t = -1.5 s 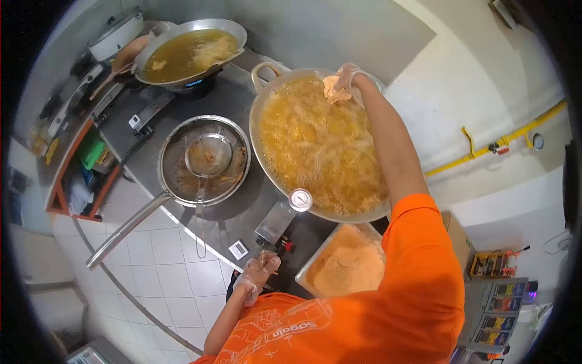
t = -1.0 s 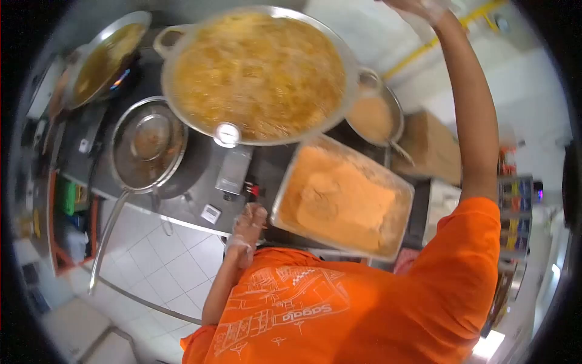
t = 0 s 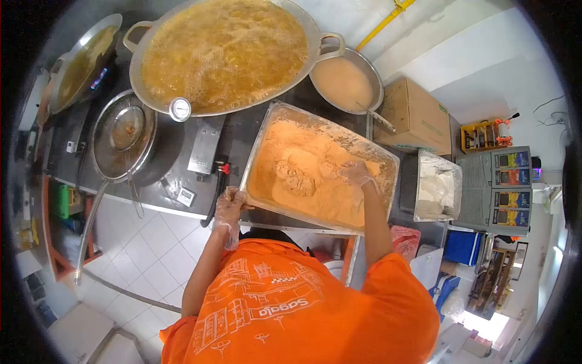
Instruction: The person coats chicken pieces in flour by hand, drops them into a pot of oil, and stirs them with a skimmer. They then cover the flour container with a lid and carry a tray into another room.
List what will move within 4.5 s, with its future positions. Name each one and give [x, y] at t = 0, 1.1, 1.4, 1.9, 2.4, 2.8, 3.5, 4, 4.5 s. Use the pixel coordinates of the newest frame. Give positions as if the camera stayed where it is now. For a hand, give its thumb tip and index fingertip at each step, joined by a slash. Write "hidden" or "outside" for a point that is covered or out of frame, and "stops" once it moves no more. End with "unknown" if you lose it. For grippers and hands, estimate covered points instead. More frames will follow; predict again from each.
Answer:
flour-coated chicken piece: [331, 170] [185, 9] [199, 19] hidden hidden hidden hidden hidden hidden
flour-coated chicken piece: [302, 185] hidden hidden hidden [299, 189] [323, 179] [323, 182] [317, 186] [322, 183]
right hand: [339, 176]/[339, 167] outside outside outside [293, 198]/[304, 181] [333, 185]/[348, 179] [327, 183]/[327, 176] [318, 194]/[325, 176] [335, 184]/[343, 176]

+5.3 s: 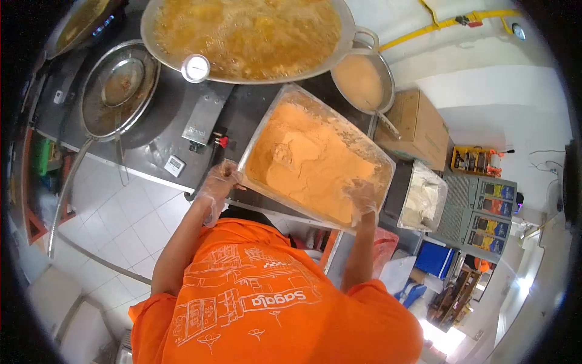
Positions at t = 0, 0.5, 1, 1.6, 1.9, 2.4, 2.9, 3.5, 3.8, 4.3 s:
flour-coated chicken piece: [351, 193] [310, 37] [300, 39] hidden hidden hidden hidden hidden hidden hidden
flour-coated chicken piece: [283, 155] [283, 155] [283, 155] [286, 150] [283, 155] [290, 160] [301, 167] [327, 176] [347, 176] outside
right hand: [348, 188]/[353, 180] [327, 41]/[328, 31] [338, 28]/[342, 22] [285, 152]/[297, 135] [294, 173]/[307, 163] [281, 160]/[286, 151] [303, 171]/[306, 159] [326, 176]/[331, 170] [348, 173]/[351, 167] outside

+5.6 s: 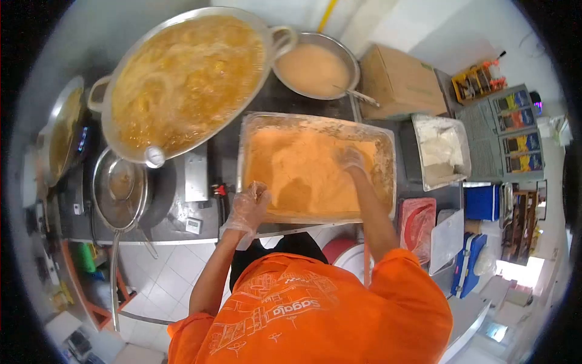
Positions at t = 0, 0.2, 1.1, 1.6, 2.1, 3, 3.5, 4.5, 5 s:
left hand: [266, 194]/[262, 191] [289, 186]/[283, 183] [314, 153]/[310, 154] [330, 165]/[325, 164] [330, 213]/[318, 198] [242, 296]/[244, 293] [280, 329]/[282, 331] [239, 300]/[239, 295] [330, 224]/[324, 221]
right hand: [331, 155]/[336, 158] [315, 171]/[321, 172] [379, 213]/[373, 197] [334, 169]/[334, 161] [343, 194]/[342, 189] [294, 221]/[295, 217] [283, 196]/[281, 192] [365, 271]/[362, 268] [409, 266]/[403, 269]

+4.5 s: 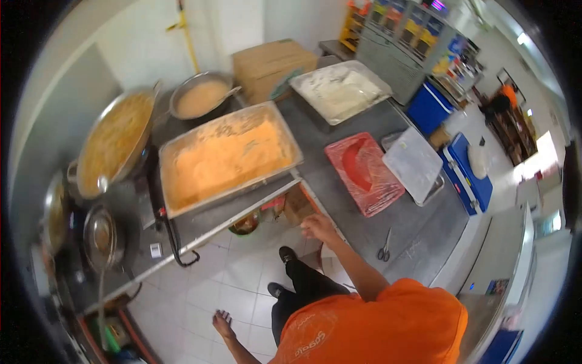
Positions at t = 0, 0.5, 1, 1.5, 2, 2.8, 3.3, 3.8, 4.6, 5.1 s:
translucent plastic lid with green sticker: [414, 165] [414, 165] [414, 165] [414, 161] [405, 159] [188, 170] [194, 171] [205, 181] [210, 178] [210, 178]
translucent plastic lid with green sticker: hidden hidden hidden hidden [416, 153] [416, 153] [416, 153] [418, 156] [343, 102] [329, 97]
red tray lined with plastic film: [364, 173] [362, 174] [388, 236] [385, 202] stops
left hand: [216, 311]/[219, 309] [216, 178]/[215, 181] [347, 208]/[336, 203] [311, 212]/[306, 206] [221, 225]/[223, 226] [169, 213]/[171, 216] [167, 209]/[169, 213] [192, 225]/[194, 230] [190, 250]/[191, 255] [192, 257]/[196, 261]
right hand: [307, 224]/[306, 224] [381, 206]/[379, 214] [413, 258]/[413, 263] [407, 174]/[401, 178] [396, 176]/[392, 173] [196, 204]/[196, 209] [389, 205]/[390, 207] [426, 186]/[430, 192] [382, 106]/[382, 112] [367, 90]/[375, 90]

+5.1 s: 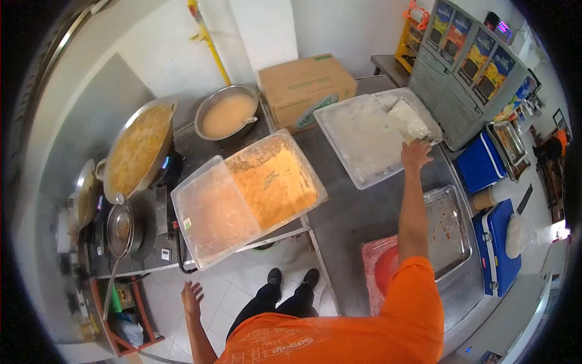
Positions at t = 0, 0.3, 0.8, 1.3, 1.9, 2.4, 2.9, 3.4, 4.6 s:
clear tub of orange flour: [252, 197] [250, 195] [256, 212] [360, 131] [396, 113] [390, 108] stops
translucent plastic lid with green sticker: [216, 211] [215, 210] [210, 219] [332, 128] [382, 110] [375, 107] stops
red tray lined with plastic film: [382, 271] [382, 271] [382, 271] [382, 271] [382, 271] [382, 271] [389, 280] [292, 275] [143, 347]
small white digital timer: [166, 254] [166, 254] [166, 254] [166, 254] [166, 254] [166, 254] [166, 254] [166, 254] [158, 264]
left hand: [185, 282]/[191, 281] [187, 244]/[195, 245] [166, 245]/[174, 247] [276, 142]/[282, 147] [361, 121]/[359, 132] [292, 196]/[294, 200] [226, 289]/[230, 289] [190, 308]/[199, 308] outside
right hand: [408, 140]/[418, 141] [322, 175]/[322, 177] [345, 209]/[349, 209] [460, 140]/[460, 143] [464, 110]/[465, 113] [447, 273]/[451, 278] [389, 317]/[386, 317] [315, 317]/[317, 313] [157, 272]/[159, 262]

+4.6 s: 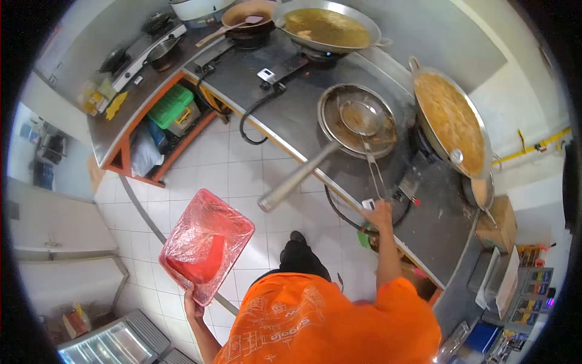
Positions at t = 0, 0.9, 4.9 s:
red tray lined with plastic film: [206, 246] [157, 137] hidden
small white digital timer: [368, 205] [239, 128] [356, 213]
left hand: [192, 285]/[196, 278] [142, 165]/[146, 165] unknown
right hand: [365, 213]/[376, 208] [232, 130]/[244, 127] [350, 206]/[360, 216]

